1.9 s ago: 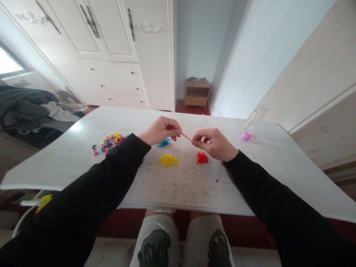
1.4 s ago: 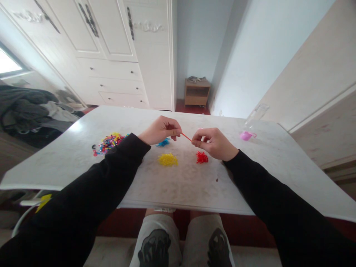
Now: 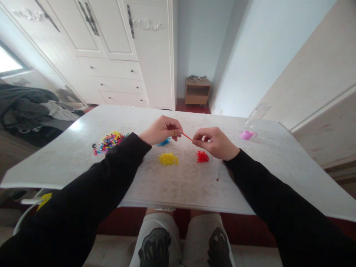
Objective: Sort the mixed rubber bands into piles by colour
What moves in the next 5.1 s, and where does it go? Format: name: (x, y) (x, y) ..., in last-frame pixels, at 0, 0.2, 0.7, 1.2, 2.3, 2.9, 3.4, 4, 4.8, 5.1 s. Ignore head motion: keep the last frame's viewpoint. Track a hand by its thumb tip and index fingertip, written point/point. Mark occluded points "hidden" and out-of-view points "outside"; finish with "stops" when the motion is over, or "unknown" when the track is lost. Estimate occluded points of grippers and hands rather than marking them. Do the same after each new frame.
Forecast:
red rubber band: (187, 136) (188, 137) (192, 141) (205, 148) hidden hidden hidden hidden hidden hidden
left hand: (186, 135)/(181, 135) (186, 135)/(181, 135) (180, 122)/(173, 124) (180, 125)/(175, 127) (163, 111)/(162, 113) (112, 128)/(113, 127) (115, 136)/(113, 137) (110, 135)/(109, 136) (112, 132)/(114, 129) (156, 127)/(152, 123)
right hand: (193, 141)/(195, 145) (193, 142)/(194, 145) (193, 144)/(196, 147) (206, 150)/(208, 152) (203, 143)/(206, 147) (204, 142)/(206, 145) (204, 142)/(207, 144) (204, 143)/(207, 146) (204, 143)/(207, 146) (204, 137)/(205, 140)

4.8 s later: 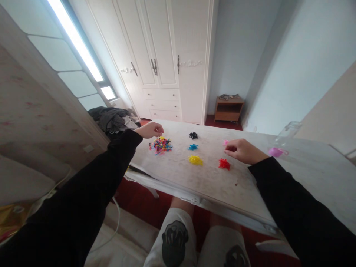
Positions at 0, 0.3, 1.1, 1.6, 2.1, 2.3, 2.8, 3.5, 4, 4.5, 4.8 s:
pink rubber band: hidden (189, 133) (218, 142) (218, 142) (217, 143) (217, 143) (218, 143) (232, 138) (229, 142) hidden hidden
left hand: (162, 136)/(162, 135) (190, 135)/(187, 132) (217, 144)/(214, 140) (216, 145)/(215, 142) (216, 145)/(216, 144) (216, 146)/(216, 144) (215, 143)/(214, 144) (214, 139)/(212, 138) (216, 141)/(213, 139) (217, 144)/(215, 140) (218, 145)/(216, 141)
right hand: (226, 152)/(229, 155) (226, 146)/(227, 149) (219, 143)/(219, 146) (219, 143)/(220, 147) (219, 143)/(220, 147) (219, 143)/(220, 147) (220, 142)/(220, 146) (233, 137)/(232, 139) (229, 141)/(231, 142) (216, 144)/(216, 143) (218, 144)/(218, 146)

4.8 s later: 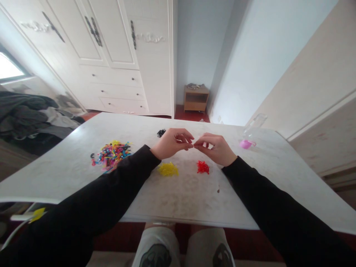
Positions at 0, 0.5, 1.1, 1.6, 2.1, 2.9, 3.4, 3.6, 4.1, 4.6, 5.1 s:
red rubber band: (194, 145) (196, 144) (200, 142) (209, 168) hidden hidden hidden hidden hidden hidden hidden
red rubber band: hidden hidden hidden hidden hidden hidden hidden hidden hidden (193, 134) (196, 143)
yellow rubber band: hidden hidden hidden hidden hidden hidden hidden hidden hidden (191, 136) (194, 144)
left hand: (195, 147)/(192, 141) (193, 146)/(193, 143) (192, 143)/(188, 141) (186, 138)/(185, 138) (178, 137)/(183, 137) (116, 143)/(109, 146) (112, 142)/(111, 144) (112, 144)/(111, 145) (149, 139)/(147, 138) (196, 135)/(191, 132) (191, 142)/(195, 143)
right hand: (195, 145)/(195, 148) (198, 143)/(201, 147) (204, 140)/(205, 143) (212, 169)/(211, 169) (202, 150)/(206, 152) (205, 142)/(208, 148) (205, 142)/(209, 148) (204, 142)/(210, 149) (203, 143)/(204, 147) (201, 142)/(201, 144) (196, 146)/(195, 148)

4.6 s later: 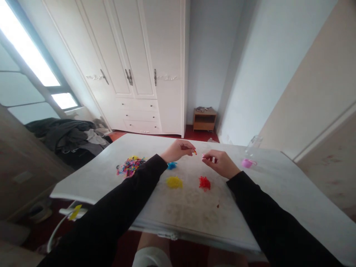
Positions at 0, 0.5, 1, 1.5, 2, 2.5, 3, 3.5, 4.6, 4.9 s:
red rubber band: (196, 153) (198, 160) (197, 158) (197, 161) (197, 161) (198, 157) (205, 155) (207, 179) hidden hidden
yellow rubber band: (194, 154) (197, 161) (194, 158) (195, 161) (195, 162) (190, 160) (189, 158) (186, 171) (183, 181) hidden
left hand: (197, 153)/(194, 151) (194, 160)/(197, 160) (194, 157)/(193, 159) (195, 161)/(196, 160) (196, 161)/(195, 163) (192, 158)/(191, 161) (192, 157)/(190, 158) (191, 170)/(188, 169) (187, 180)/(184, 178) (188, 175)/(186, 176)
right hand: (202, 160)/(203, 161) (198, 162)/(198, 165) (199, 160)/(200, 164) (197, 163)/(199, 166) (197, 163)/(200, 166) (205, 157)/(206, 163) (206, 157)/(207, 162) (209, 179)/(209, 181) (206, 174)/(207, 176) (206, 174)/(207, 175)

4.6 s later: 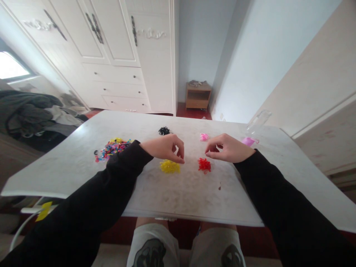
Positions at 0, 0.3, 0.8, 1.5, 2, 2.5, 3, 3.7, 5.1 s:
left hand: (184, 163)/(181, 161) (186, 158)/(184, 159) (186, 160)/(184, 161) (184, 162)/(185, 162) (173, 137)/(174, 137) (172, 152)/(175, 149) (159, 119)/(161, 118) (118, 142)/(115, 144) (114, 144)/(114, 140)
right hand: (206, 155)/(207, 157) (206, 155)/(207, 157) (206, 156)/(207, 157) (206, 156)/(207, 158) (205, 149)/(208, 153) (205, 151)/(209, 155) (207, 145)/(214, 151) (207, 146)/(213, 151) (206, 149)/(214, 153)

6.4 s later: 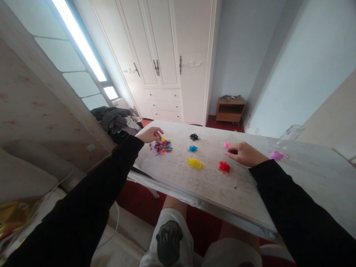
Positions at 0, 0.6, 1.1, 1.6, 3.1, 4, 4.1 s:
black rubber band: hidden hidden hidden (214, 138) (219, 145) stops
left hand: (159, 140)/(163, 136) (165, 137)/(166, 135) (173, 139)/(176, 138) (215, 142)/(214, 135) (205, 164)/(210, 161) (215, 150)/(214, 147) (216, 149)/(215, 147)
right hand: (227, 154)/(233, 159) (226, 154)/(232, 159) (227, 154)/(234, 159) (225, 145)/(227, 148) (222, 146)/(223, 150) (220, 147)/(221, 150) (219, 147)/(220, 151)

